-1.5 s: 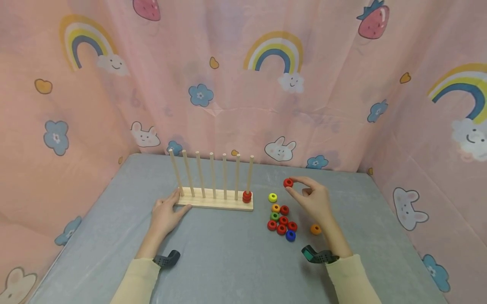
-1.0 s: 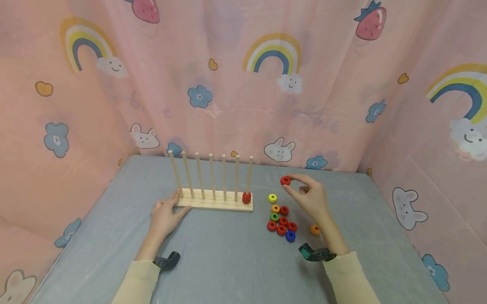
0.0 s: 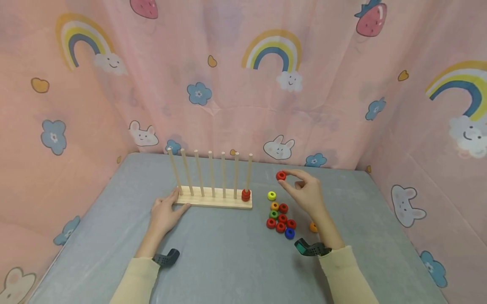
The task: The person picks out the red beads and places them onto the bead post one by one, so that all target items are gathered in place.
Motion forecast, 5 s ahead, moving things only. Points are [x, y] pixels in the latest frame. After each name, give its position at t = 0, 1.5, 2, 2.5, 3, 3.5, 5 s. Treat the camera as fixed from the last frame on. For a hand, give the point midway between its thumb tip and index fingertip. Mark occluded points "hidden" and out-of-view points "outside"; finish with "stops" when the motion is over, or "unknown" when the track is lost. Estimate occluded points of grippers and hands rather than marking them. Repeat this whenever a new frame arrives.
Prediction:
red bead: [281, 176] [261, 167] [259, 162] [257, 154] [252, 152] [251, 152] [250, 156]
right hand: [287, 176] [267, 167] [265, 162] [263, 154] [257, 152] [257, 152] [256, 156]

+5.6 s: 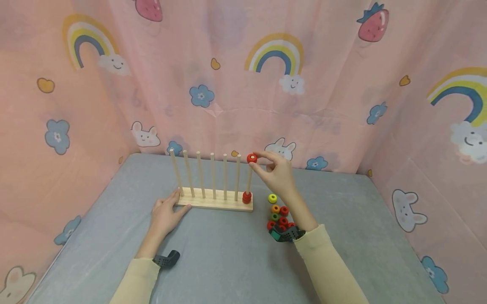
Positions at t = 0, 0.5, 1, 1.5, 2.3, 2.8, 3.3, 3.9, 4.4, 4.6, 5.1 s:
red bead: [252, 158] [247, 191] stops
right hand: [258, 158] [257, 159] [260, 161] [271, 170] [292, 183] [299, 192] [295, 200] [292, 205] [291, 210] stops

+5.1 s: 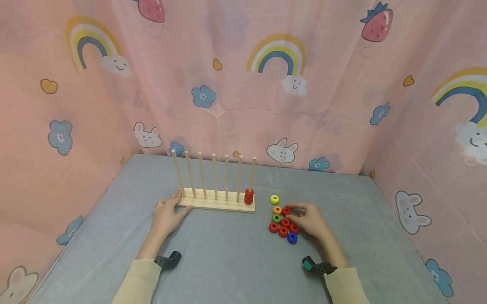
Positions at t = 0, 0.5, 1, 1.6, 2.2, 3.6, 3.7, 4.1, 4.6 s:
red bead: [287, 211] [288, 207] [290, 203] [288, 197] [287, 192] [283, 183] [282, 183] [280, 179] [278, 175]
right hand: [292, 211] [293, 207] [295, 203] [293, 196] [292, 191] [288, 183] [288, 183] [285, 180] [285, 176]

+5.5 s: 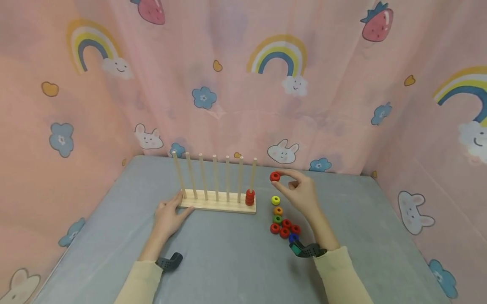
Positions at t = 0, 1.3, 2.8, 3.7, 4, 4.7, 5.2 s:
red bead: [275, 177] [262, 174] [262, 159] [256, 157] [255, 160] stops
right hand: [280, 177] [268, 174] [267, 160] [261, 158] stops

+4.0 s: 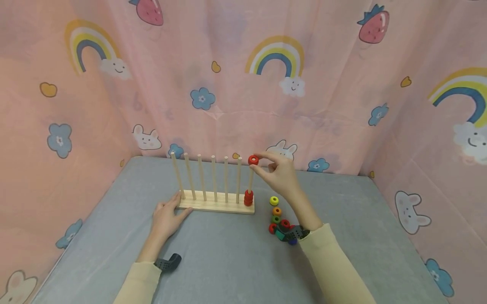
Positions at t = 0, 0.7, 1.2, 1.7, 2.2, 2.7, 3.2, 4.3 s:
red bead: [253, 160] [253, 161] [253, 161] [250, 190] stops
right hand: [259, 160] [259, 162] [259, 162] [259, 162] [263, 164] [285, 175] [303, 190] [305, 223]

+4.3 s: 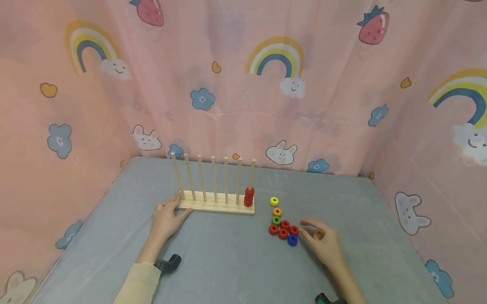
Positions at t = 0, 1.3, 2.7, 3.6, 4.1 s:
red bead: [294, 231] [294, 230] [295, 226] [290, 204] [288, 197]
right hand: [305, 224] [300, 230] [299, 225] [295, 205] [294, 197]

